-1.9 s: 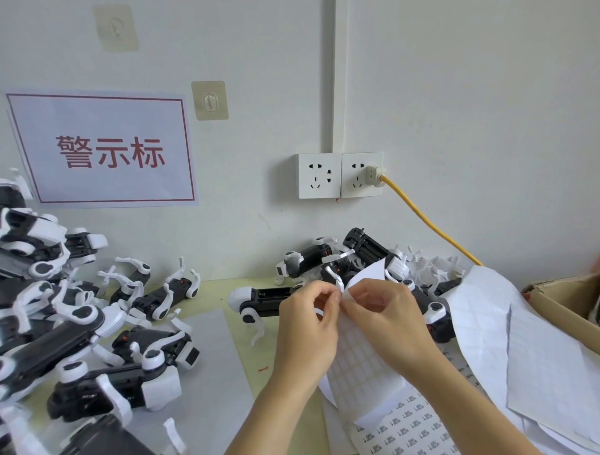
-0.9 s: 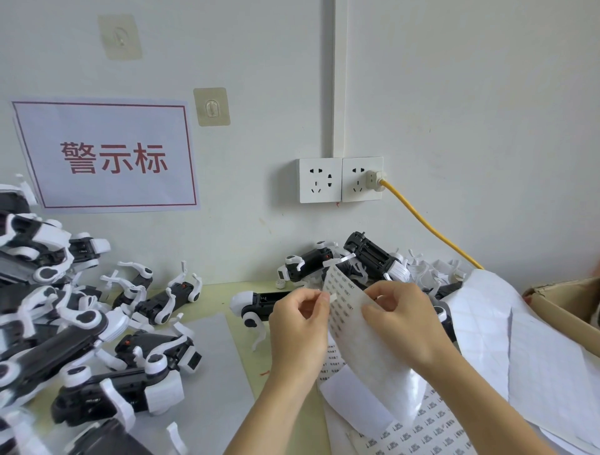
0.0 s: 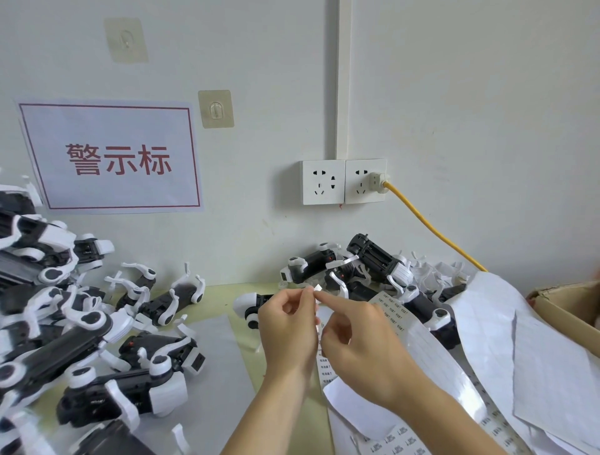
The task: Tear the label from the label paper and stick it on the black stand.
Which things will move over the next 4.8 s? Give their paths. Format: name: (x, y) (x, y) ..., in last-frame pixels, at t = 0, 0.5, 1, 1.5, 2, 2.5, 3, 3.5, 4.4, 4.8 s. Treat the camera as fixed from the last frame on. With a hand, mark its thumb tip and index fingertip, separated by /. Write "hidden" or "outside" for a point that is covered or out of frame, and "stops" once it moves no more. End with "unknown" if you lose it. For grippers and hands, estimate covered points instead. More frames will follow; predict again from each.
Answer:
black and white robot dog body: (261, 306) (284, 304) (291, 313) (300, 297) (318, 307) (334, 311) stops
small printed sticker: (317, 289) (341, 296) (342, 301) (345, 293) (345, 295) (344, 303) stops
left hand: (308, 289)/(318, 300) (275, 307)/(282, 272) (300, 316)/(282, 312) (307, 296)/(288, 290) (327, 310)/(315, 260) (345, 314)/(332, 275) (346, 313)/(341, 264) (346, 314)/(338, 264) (347, 311)/(337, 269) (343, 307)/(337, 269)
right hand: (334, 329)/(304, 299) (350, 312)/(339, 302) (348, 309)/(343, 304) (349, 292)/(351, 297) (350, 290)/(353, 293) (352, 298)/(351, 308) (349, 302)/(351, 313) (351, 303)/(351, 313) (347, 302)/(347, 310) (345, 302)/(344, 306)

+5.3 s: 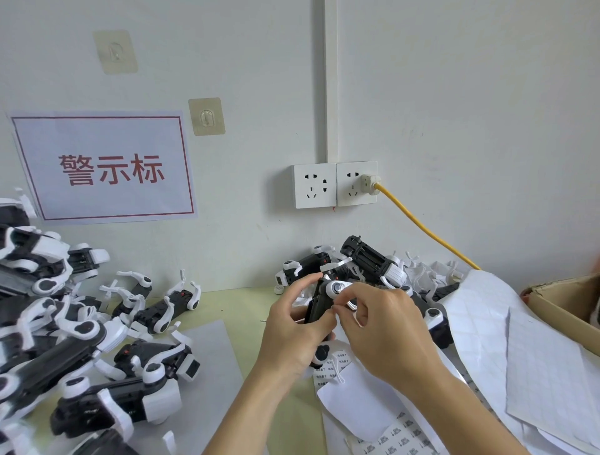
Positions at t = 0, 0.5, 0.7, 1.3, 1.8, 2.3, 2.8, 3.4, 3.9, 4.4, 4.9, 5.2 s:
black and white robot dog body: (320, 311) (318, 310) (319, 311) (320, 313) (320, 315) (322, 317) (317, 316) (315, 313) (313, 314) (315, 316) (327, 317) (325, 326)
small printed sticker: (333, 306) (333, 303) (332, 305) (332, 306) (332, 307) (333, 307) (324, 297) (322, 294) (318, 295) (327, 299) (337, 303) (342, 303)
left hand: (335, 311)/(332, 273) (322, 312)/(320, 270) (327, 313)/(324, 271) (334, 310)/(329, 274) (334, 312)/(333, 278) (333, 316)/(334, 281) (311, 300)/(319, 270) (308, 299)/(319, 267) (317, 291)/(315, 268) (320, 299)/(315, 275) (328, 310)/(336, 268) (339, 302)/(341, 278)
right hand: (336, 306)/(335, 310) (338, 305)/(339, 312) (336, 306)/(336, 312) (336, 305)/(336, 309) (331, 306)/(332, 308) (331, 320)/(333, 317) (337, 313)/(322, 312) (337, 305)/(315, 294) (335, 308)/(310, 292) (358, 283)/(337, 283) (340, 286)/(332, 259) (339, 295)/(327, 280)

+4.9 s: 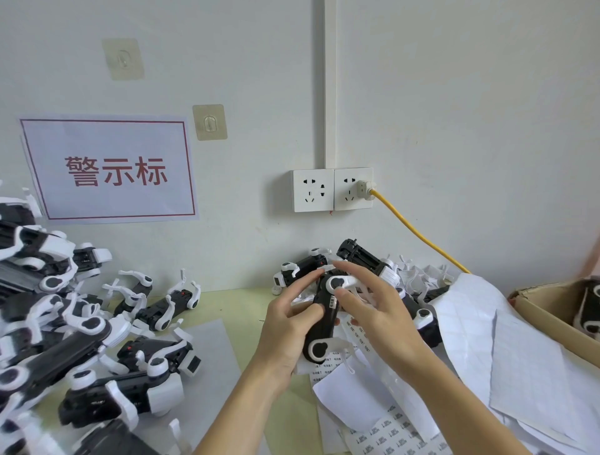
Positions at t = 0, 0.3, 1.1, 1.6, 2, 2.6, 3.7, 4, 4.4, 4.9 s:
white glossy label sheet: (392, 373) (392, 373) (392, 373) (392, 373) (392, 373) (392, 373) (407, 376) (404, 380) (414, 381) (400, 366)
black and white robot dog body: (323, 315) (321, 323) (337, 310) (326, 283) (322, 288) (397, 275) hidden hidden hidden hidden
black and white robot dog body: (157, 356) (157, 356) (157, 356) (157, 356) (157, 356) (157, 356) (157, 356) (159, 363) (212, 295) (248, 308)
black and white robot dog body: (119, 396) (119, 396) (119, 396) (119, 396) (119, 396) (119, 396) (119, 396) (119, 396) (201, 344) (286, 325)
small printed sticker: (333, 302) (338, 302) (350, 302) (330, 287) (329, 293) hidden hidden hidden hidden hidden
left hand: (325, 308)/(333, 269) (334, 301)/(337, 279) (317, 298)/(327, 288) (289, 281)/(313, 285) (294, 272)/(305, 282) (286, 289)/(313, 304) (204, 346)/(203, 323) (183, 342)/(192, 333) (196, 283)/(213, 277) (233, 319)/(231, 310)
right hand: (336, 286)/(328, 260) (335, 294)/(324, 280) (358, 276)/(340, 271) (344, 275)/(345, 271) (341, 283)/(340, 271) (435, 272)/(423, 284) (362, 314)/(345, 314) (357, 309)/(343, 312) (356, 308)/(348, 321) (329, 321)/(324, 297)

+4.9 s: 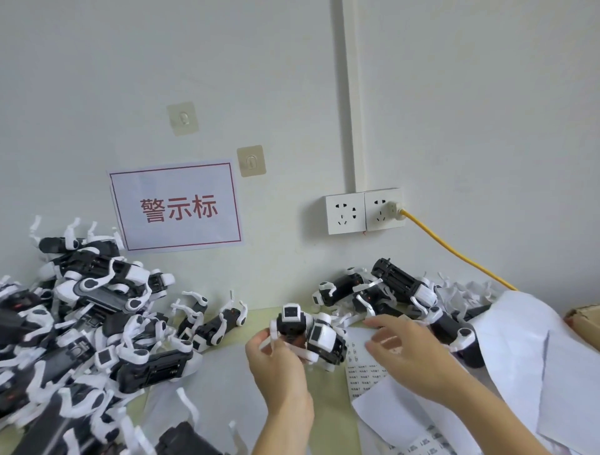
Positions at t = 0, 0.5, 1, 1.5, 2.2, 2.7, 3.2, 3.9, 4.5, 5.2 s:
white glossy label sheet: (441, 402) (441, 402) (441, 402) (441, 402) (441, 402) (428, 382) (425, 376) (430, 379) stops
black and white robot dog body: (289, 326) (298, 332) (250, 331) (215, 376) stops
black and white robot dog body: (323, 342) (328, 355) (334, 355) (339, 347) (313, 337) (313, 341) (340, 390) (329, 364) (320, 337) (310, 337)
left hand: (276, 336)/(274, 328) (309, 330)/(292, 308) (267, 314)/(252, 320) (290, 309)/(277, 296) (295, 308)/(301, 313) (290, 316)/(282, 330) (333, 334)/(310, 365) (316, 331)/(316, 331) (303, 326)/(303, 332) (303, 345)/(287, 321)
right hand: (363, 339)/(358, 317) (320, 377)/(321, 332) (326, 372)/(327, 326) (333, 362)/(334, 324) (369, 318)/(372, 292) (414, 340)/(419, 301) (420, 339)/(417, 290) (416, 332)/(411, 292) (432, 341)/(429, 311) (412, 343)/(406, 317)

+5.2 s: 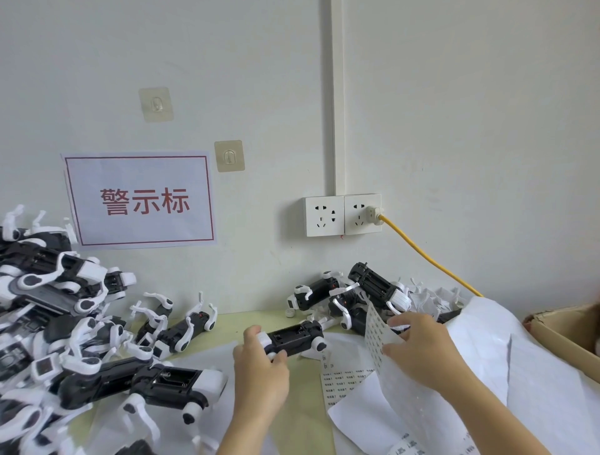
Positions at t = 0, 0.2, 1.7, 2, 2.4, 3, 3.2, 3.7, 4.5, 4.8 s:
white glossy label sheet: (411, 383) (405, 370) (347, 383) (337, 379) (343, 356) (355, 376) (359, 382) (363, 391) (366, 390) (376, 388)
left hand: (278, 350)/(262, 325) (284, 343)/(261, 315) (336, 344)/(339, 333) (329, 340)/(334, 331) (335, 333)/(337, 322) (340, 336)/(348, 330) (339, 336)/(348, 338) (340, 336)/(346, 341) (342, 338)/(348, 341) (340, 339)/(348, 346)
right hand: (389, 347)/(383, 321) (392, 334)/(382, 338) (357, 351)/(351, 362) (347, 352)/(353, 370) (354, 334)/(359, 342) (347, 338)/(341, 346) (348, 337)/(337, 346) (349, 344)/(352, 365) (359, 343)/(354, 355) (370, 348)/(372, 358)

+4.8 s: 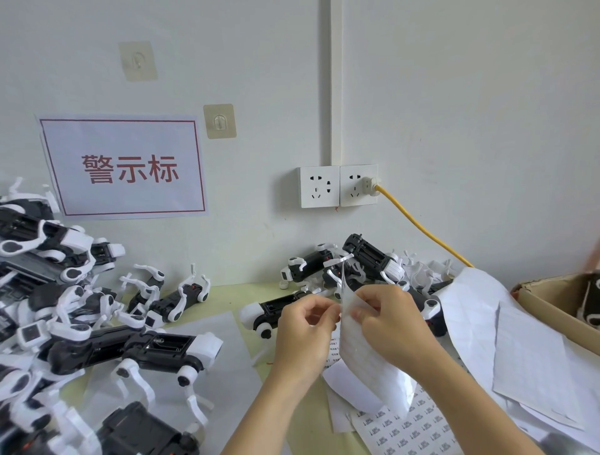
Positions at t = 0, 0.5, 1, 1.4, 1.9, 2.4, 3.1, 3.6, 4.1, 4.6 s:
white glossy label sheet: (370, 349) (400, 339) (437, 358) stops
black and white robot dog body: (275, 311) (275, 311) (275, 311) (275, 311) (284, 311) (285, 291) (312, 301) (315, 304) stops
small printed sticker: (338, 306) (321, 297) (311, 296) (308, 293) (339, 302) (332, 296) (334, 297) (330, 300) stops
left hand: (335, 306)/(343, 312) (315, 298)/(324, 306) (304, 299)/(309, 306) (302, 299)/(316, 303) (294, 316)/(279, 288) (294, 288)/(295, 306) (325, 305)/(315, 262) (331, 305)/(321, 263) stops
right hand: (365, 313)/(367, 323) (395, 302)/(390, 280) (330, 325)/(303, 296) (326, 328)/(294, 310) (341, 306)/(338, 307) (334, 295)/(333, 304) (340, 294)/(339, 306) (337, 296)/(337, 306) (337, 294)/(339, 303) (336, 292)/(337, 298)

